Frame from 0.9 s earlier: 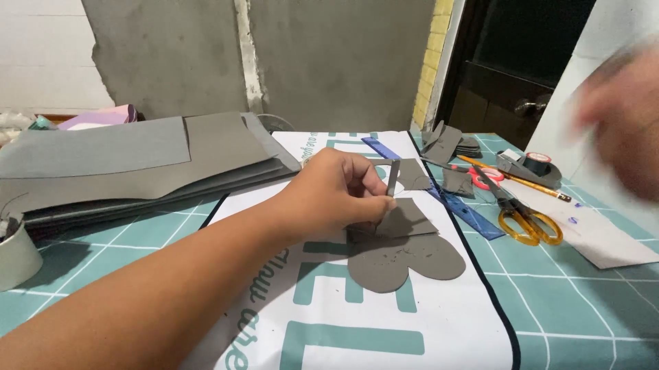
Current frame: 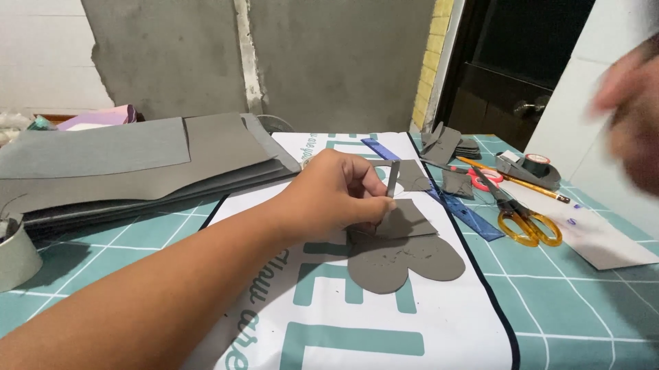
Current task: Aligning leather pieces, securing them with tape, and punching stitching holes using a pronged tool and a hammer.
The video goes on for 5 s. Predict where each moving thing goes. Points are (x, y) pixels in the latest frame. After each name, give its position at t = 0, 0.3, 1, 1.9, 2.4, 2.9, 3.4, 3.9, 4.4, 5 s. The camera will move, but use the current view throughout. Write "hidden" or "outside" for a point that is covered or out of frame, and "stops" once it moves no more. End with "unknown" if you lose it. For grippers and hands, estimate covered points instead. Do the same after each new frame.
small black hammer: hidden hidden (456, 147) (575, 85) (459, 139) (454, 153) hidden hidden hidden hidden

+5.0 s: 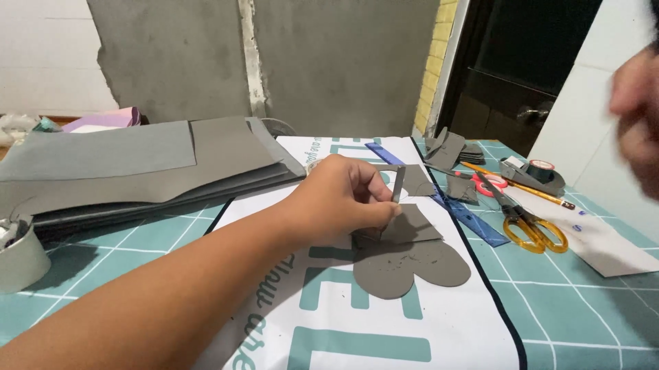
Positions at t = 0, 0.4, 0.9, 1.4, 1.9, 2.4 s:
small black hammer: hidden (460, 151) (458, 159) (634, 41) (596, 63) (461, 144)

